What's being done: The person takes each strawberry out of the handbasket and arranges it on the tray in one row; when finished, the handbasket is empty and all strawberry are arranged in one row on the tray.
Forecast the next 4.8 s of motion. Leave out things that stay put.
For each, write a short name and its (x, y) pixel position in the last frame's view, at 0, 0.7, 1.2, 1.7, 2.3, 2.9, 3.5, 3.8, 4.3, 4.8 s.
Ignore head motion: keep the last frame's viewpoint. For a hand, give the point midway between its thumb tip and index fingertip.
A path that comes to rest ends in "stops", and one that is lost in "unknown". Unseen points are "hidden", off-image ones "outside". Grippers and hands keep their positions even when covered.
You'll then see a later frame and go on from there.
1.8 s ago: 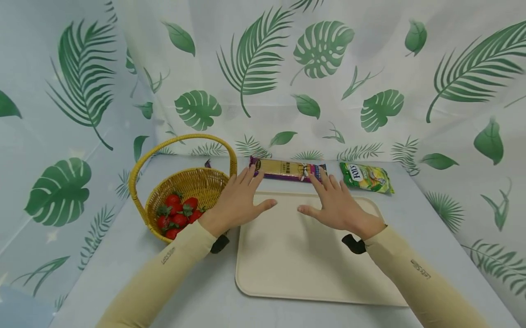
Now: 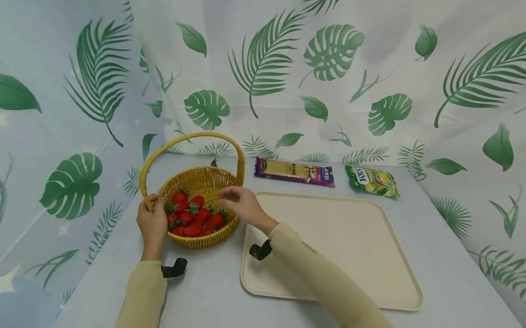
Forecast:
red strawberry: (215, 221) (215, 221) (214, 224) (212, 226) (212, 229) (223, 206) (247, 199) (262, 200) (266, 207) (261, 215)
right hand: (228, 198) (214, 208) (218, 225) (221, 231) (219, 233) (233, 205) (256, 197) (268, 199) (276, 201) (269, 209)

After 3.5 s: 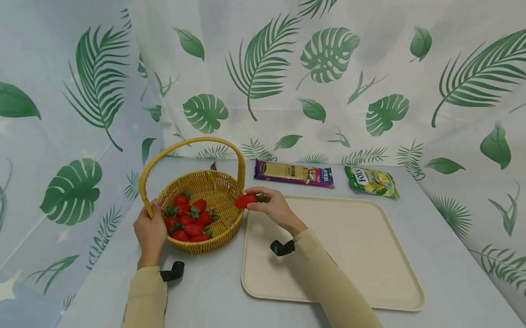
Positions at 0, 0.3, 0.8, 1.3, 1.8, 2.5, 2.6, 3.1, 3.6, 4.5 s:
red strawberry: (246, 200) (260, 202) (265, 209) (260, 217) (258, 217) stops
right hand: (255, 199) (268, 201) (275, 202) (268, 211) (266, 213) (268, 207) (270, 203) (232, 204) (210, 215) (209, 232)

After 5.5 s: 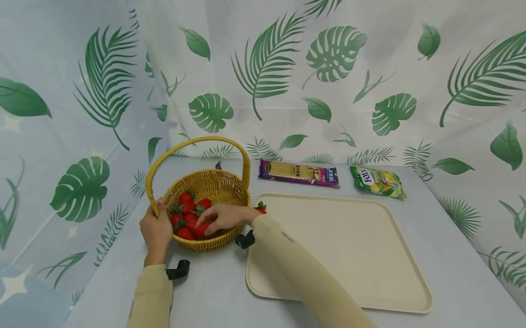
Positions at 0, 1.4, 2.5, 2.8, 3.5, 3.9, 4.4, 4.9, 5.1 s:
red strawberry: (204, 229) (248, 209) (281, 212) (279, 215) (273, 217) stops
right hand: (210, 230) (259, 203) (289, 205) (287, 209) (281, 212) (280, 212) (290, 198) (236, 202) (220, 208)

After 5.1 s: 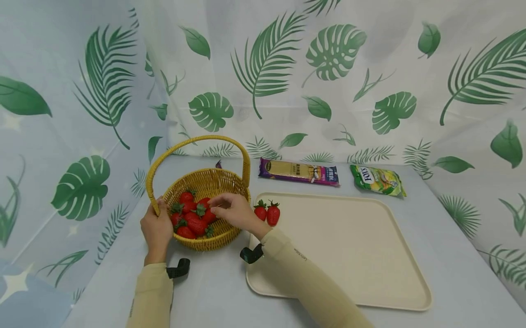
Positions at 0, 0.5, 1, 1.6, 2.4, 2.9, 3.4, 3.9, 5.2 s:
red strawberry: (197, 225) (197, 225) (198, 232) (200, 233) (200, 218) (220, 209) (246, 209) (274, 201) (296, 215)
right hand: (220, 206) (208, 218) (207, 231) (210, 234) (211, 214) (227, 207) (255, 203) (284, 196) (304, 207)

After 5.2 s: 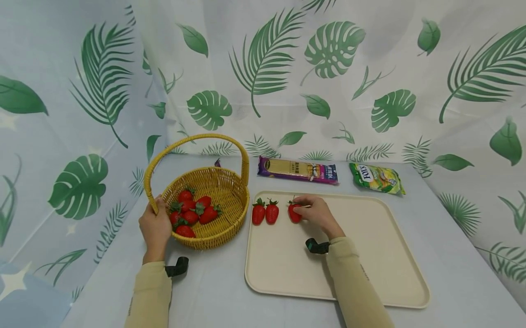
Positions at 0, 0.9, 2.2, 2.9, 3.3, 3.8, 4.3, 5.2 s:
red strawberry: (186, 231) (186, 231) (186, 231) (186, 231) (186, 231) (186, 231) (190, 232) (212, 210)
right hand: (303, 205) (294, 207) (231, 200) (202, 215) (198, 221) (197, 229) (199, 233) (219, 207)

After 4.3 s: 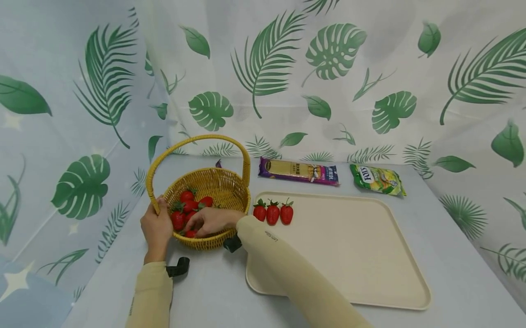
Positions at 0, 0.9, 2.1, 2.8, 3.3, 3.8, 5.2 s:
red strawberry: (191, 232) (214, 210) (292, 201) (307, 211) (303, 214) stops
right hand: (200, 234) (220, 208) (297, 199) (314, 204) (310, 209) (309, 209) (259, 196)

